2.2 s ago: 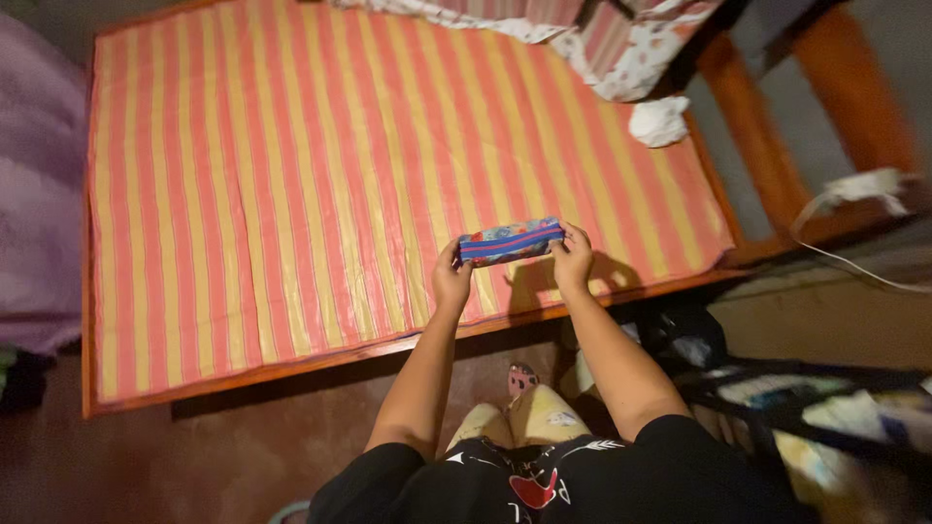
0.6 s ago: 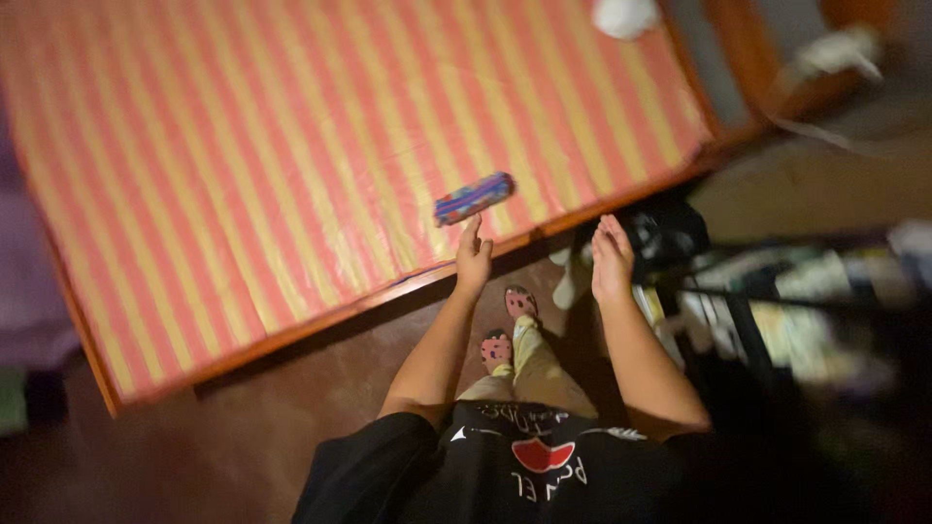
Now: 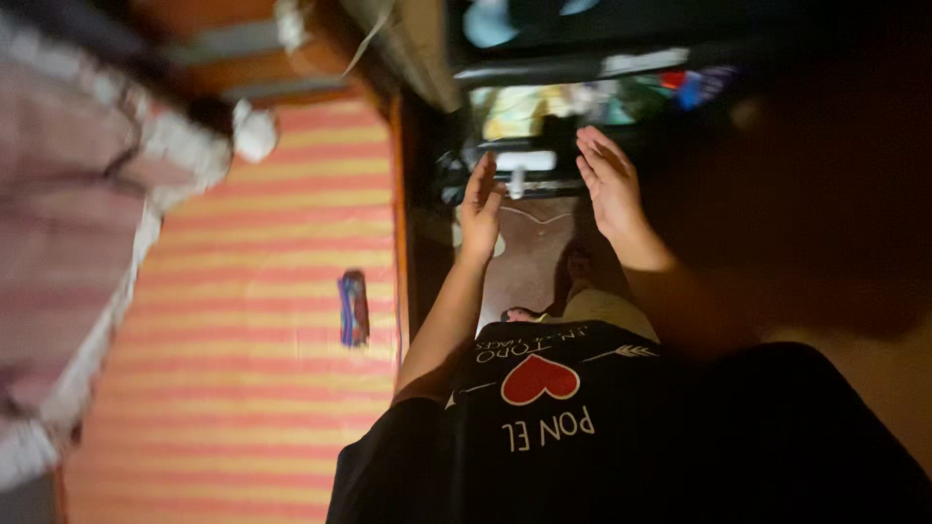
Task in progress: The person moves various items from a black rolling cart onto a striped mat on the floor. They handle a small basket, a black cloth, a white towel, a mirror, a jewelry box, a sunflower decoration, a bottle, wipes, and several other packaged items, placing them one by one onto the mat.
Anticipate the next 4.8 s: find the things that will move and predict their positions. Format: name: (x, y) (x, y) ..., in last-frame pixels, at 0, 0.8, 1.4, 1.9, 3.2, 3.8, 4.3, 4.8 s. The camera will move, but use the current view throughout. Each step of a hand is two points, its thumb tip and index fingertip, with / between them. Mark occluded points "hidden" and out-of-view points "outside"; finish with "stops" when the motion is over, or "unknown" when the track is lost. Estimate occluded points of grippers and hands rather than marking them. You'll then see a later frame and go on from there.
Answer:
small round teal basket: hidden (876, 11) (860, 20) (701, 71) (300, 351) (318, 353) (355, 382) (355, 382)
left hand: (500, 187)/(487, 155) (800, 58)/(788, 13) (805, 62)/(778, 20) (663, 129)/(624, 86) (324, 369)/(296, 380) (339, 372)/(314, 381) (353, 378)/(333, 382) (352, 305)/(329, 294)
right hand: (592, 149)/(589, 130) (891, 69)/outside (863, 67)/(921, 21) (724, 111)/(761, 53) (325, 338)/(309, 318) (338, 342)/(321, 323) (368, 320)/(354, 299) (399, 247)/(386, 219)

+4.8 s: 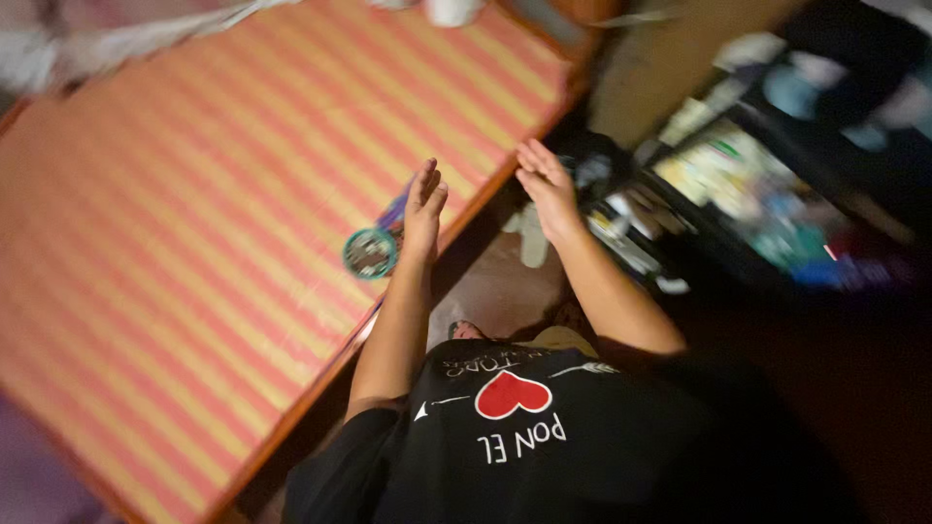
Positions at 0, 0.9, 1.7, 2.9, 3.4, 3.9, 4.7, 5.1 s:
black cloth: (859, 51) (853, 108) (889, 86) (337, 272) (336, 265) (312, 332) stops
left hand: (443, 186)/(430, 163) (804, 149)/(855, 69) (841, 121)/(847, 66) (334, 281)/(318, 272) (332, 272)/(323, 272) (326, 270)/(321, 260) (673, 210)/(682, 169) (818, 214)/(870, 174)
right hand: (524, 172)/(532, 142) (850, 167)/(906, 134) (850, 138)/(892, 91) (358, 277)/(342, 263) (354, 273)/(346, 254) (348, 266)/(340, 246) (755, 228)/(781, 194) (887, 249)/(906, 222)

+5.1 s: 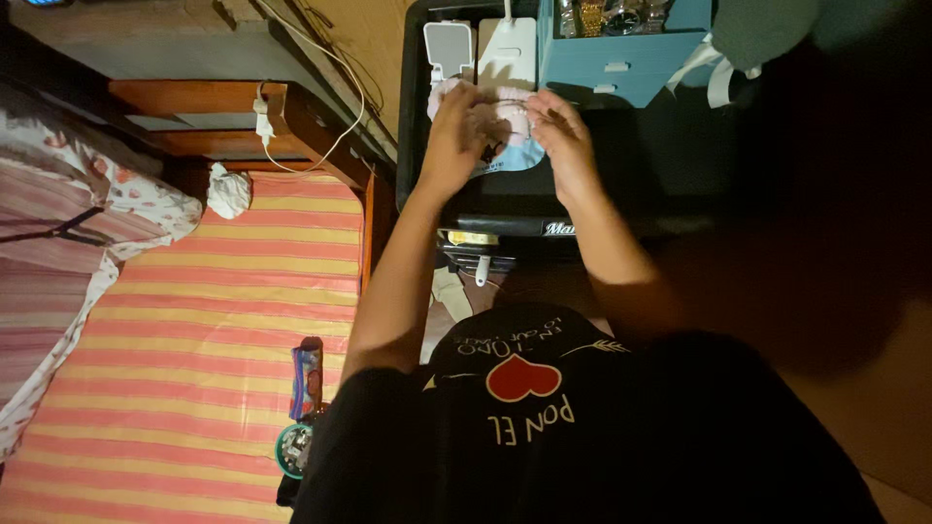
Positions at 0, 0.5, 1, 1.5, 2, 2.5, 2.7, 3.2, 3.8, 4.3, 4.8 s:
pale pink padded headband: (498, 109) (497, 116) (426, 125) (377, 159) (261, 283) (306, 349) (316, 352) (300, 353) (317, 305) stops
light blue sleep mask: (507, 154) (507, 154) (476, 148) (449, 113) (306, 223) (319, 306) (330, 314) (313, 325) (329, 280) stops
small white phone stand: (449, 48) (449, 48) (449, 48) (449, 48) (449, 48) (449, 48) (449, 48) (449, 48) (449, 48) (522, 31) (511, 48)
white gooseneck desk lamp: (508, 51) (508, 51) (508, 51) (508, 51) (508, 51) (508, 51) (508, 51) (508, 51) (508, 51) (508, 51) (543, 56)
left hand: (480, 137)/(473, 88) (489, 135)/(481, 104) (424, 140)/(414, 120) (365, 179)/(357, 164) (238, 312)/(233, 301) (294, 356)/(296, 356) (303, 355)/(304, 352) (294, 363)/(294, 367) (321, 261)/(311, 245) (516, 48)/(495, 9) (496, 48)/(493, 26)
right hand: (540, 122)/(541, 92) (537, 122)/(525, 109) (489, 143)/(470, 109) (441, 124)/(436, 110) (271, 247)/(265, 237) (295, 310)/(292, 305) (306, 318)/(304, 308) (312, 330)/(301, 305) (370, 237)/(366, 212) (555, 36)/(580, 2) outside

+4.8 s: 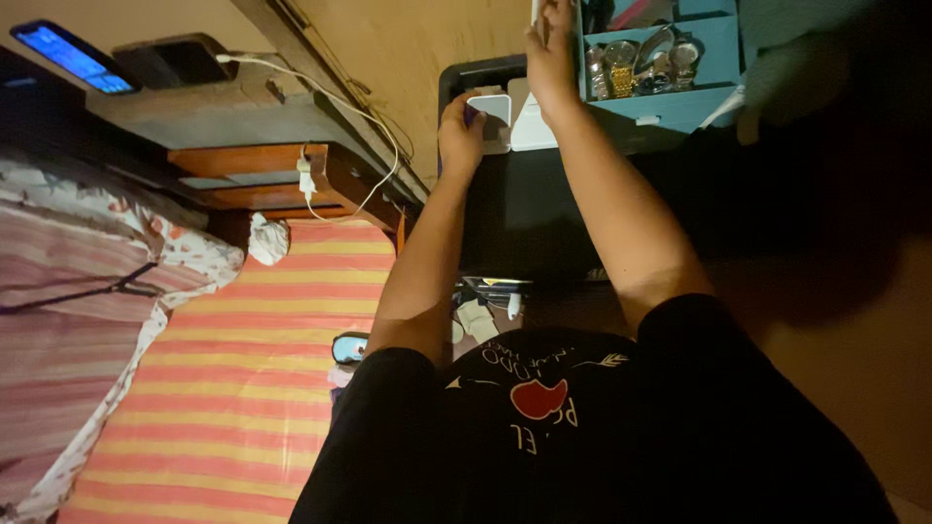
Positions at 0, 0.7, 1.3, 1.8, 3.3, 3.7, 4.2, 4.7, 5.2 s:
small white phone stand: (489, 122) (483, 126) (301, 260) (221, 442) (297, 432) (335, 417) stops
white gooseneck desk lamp: (532, 119) (514, 117) (336, 227) (277, 399) (272, 410) (349, 419) stops
left hand: (483, 115)/(476, 94) (474, 117)/(471, 98) (281, 261)/(263, 250) (191, 446)/(185, 453) (275, 450)/(267, 443) (293, 465)/(280, 460) (259, 486)/(245, 480) (417, 268)/(413, 249) (581, 89)/(589, 71)
right hand: (529, 31)/outside (517, 23)/(509, 18) (321, 160)/(331, 156) (241, 362)/(252, 365) (224, 407)/(225, 406) (297, 405)/(285, 396) (274, 402)/(253, 387) (472, 269)/(472, 236) (765, 102)/(758, 84)

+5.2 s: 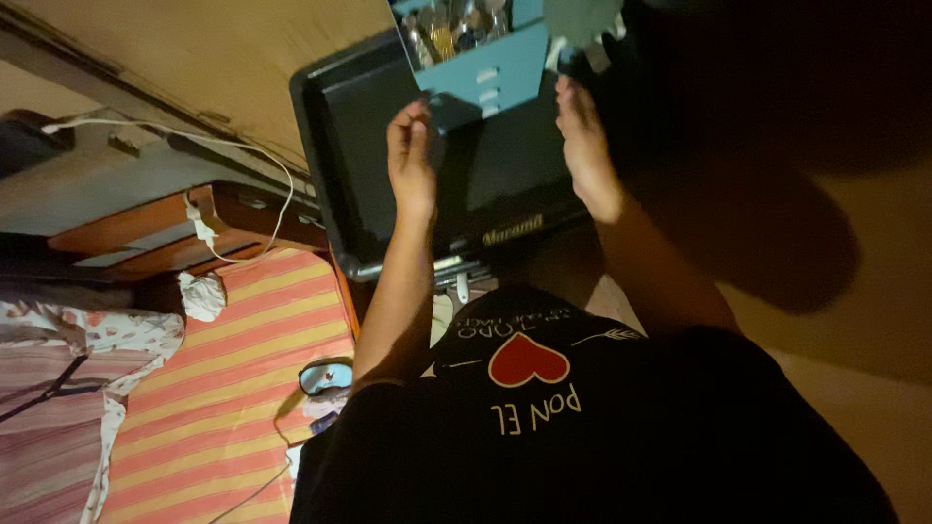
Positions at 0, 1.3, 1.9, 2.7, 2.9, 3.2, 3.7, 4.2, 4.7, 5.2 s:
blue drawer organizer with watches: (473, 51) (503, 31) (427, 120) outside outside outside outside outside outside outside
left hand: (417, 127)/(420, 110) (447, 79)/(458, 62) (374, 211)/(381, 175) outside outside outside outside outside outside outside
right hand: (567, 94)/(560, 81) (580, 19)/(549, 20) (498, 87)/(466, 97) outside outside outside outside outside outside outside

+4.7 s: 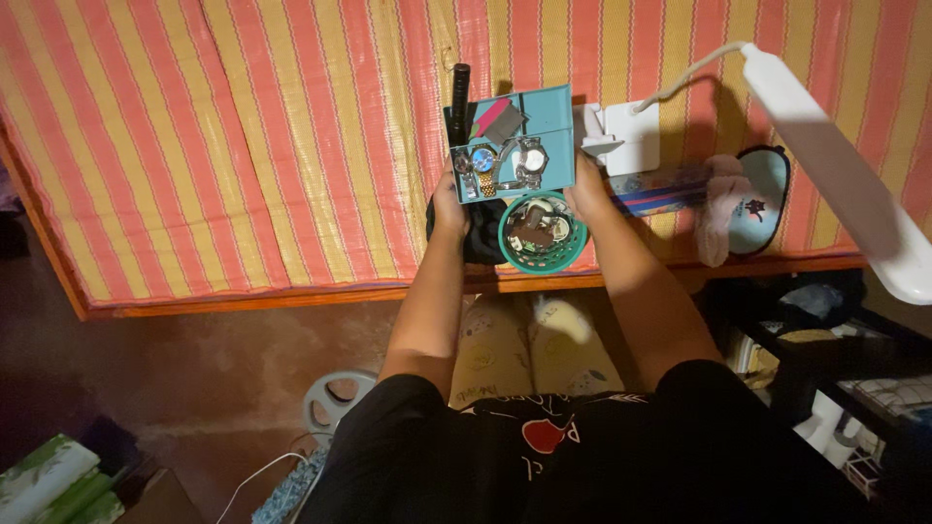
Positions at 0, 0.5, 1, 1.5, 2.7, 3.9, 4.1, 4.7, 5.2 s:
blue drawer organizer with watches: (511, 143) (453, 191) stops
crocheted sunflower bouquet: outside outside outside outside outside outside outside outside (752, 394)
left hand: (461, 174)/(469, 146) (434, 190)/(443, 170) (569, 323)/(588, 294) outside outside outside outside outside (649, 498)/(670, 477)
right hand: (571, 145)/(554, 144) (581, 165)/(572, 157) (660, 350)/(635, 313) outside outside outside outside outside (683, 410)/(728, 392)

